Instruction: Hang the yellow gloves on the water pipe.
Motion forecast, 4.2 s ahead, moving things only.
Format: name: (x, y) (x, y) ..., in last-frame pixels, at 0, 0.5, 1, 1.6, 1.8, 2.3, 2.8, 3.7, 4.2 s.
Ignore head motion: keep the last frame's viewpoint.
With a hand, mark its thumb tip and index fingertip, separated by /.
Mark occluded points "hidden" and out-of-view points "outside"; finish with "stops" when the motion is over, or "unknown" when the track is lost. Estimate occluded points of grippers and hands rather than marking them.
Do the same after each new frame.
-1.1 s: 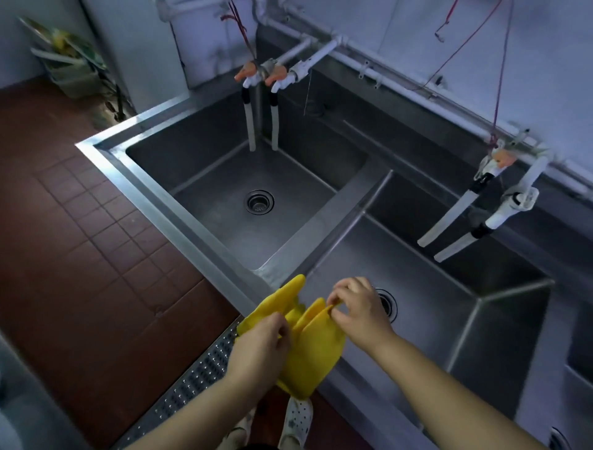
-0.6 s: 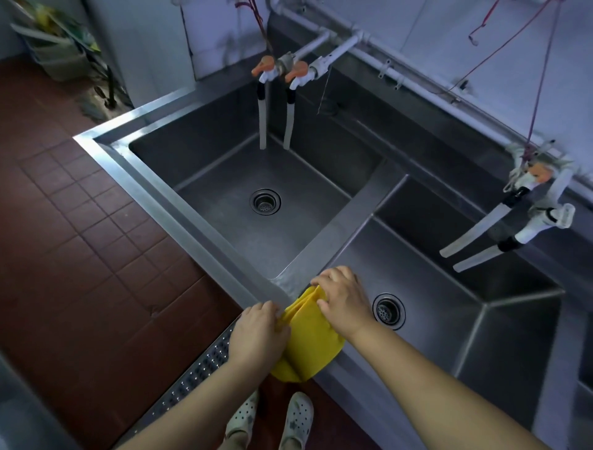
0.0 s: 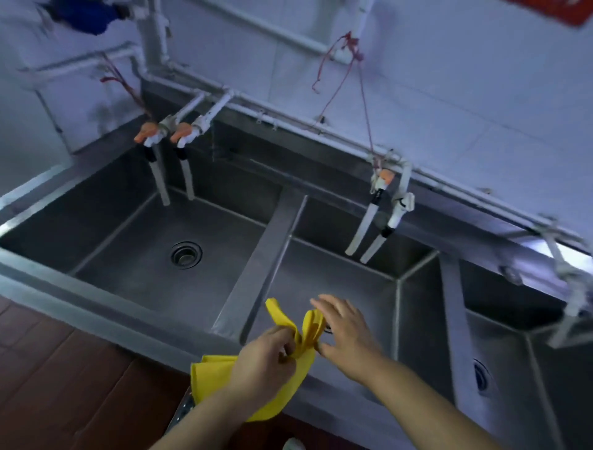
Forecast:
yellow rubber gloves: (283, 371) (431, 424) outside outside outside outside outside outside outside
left hand: (287, 361)/(285, 358) (428, 408)/(427, 405) outside outside outside outside outside outside outside
right hand: (314, 341)/(309, 299) (449, 419)/(450, 382) outside outside outside outside outside outside outside

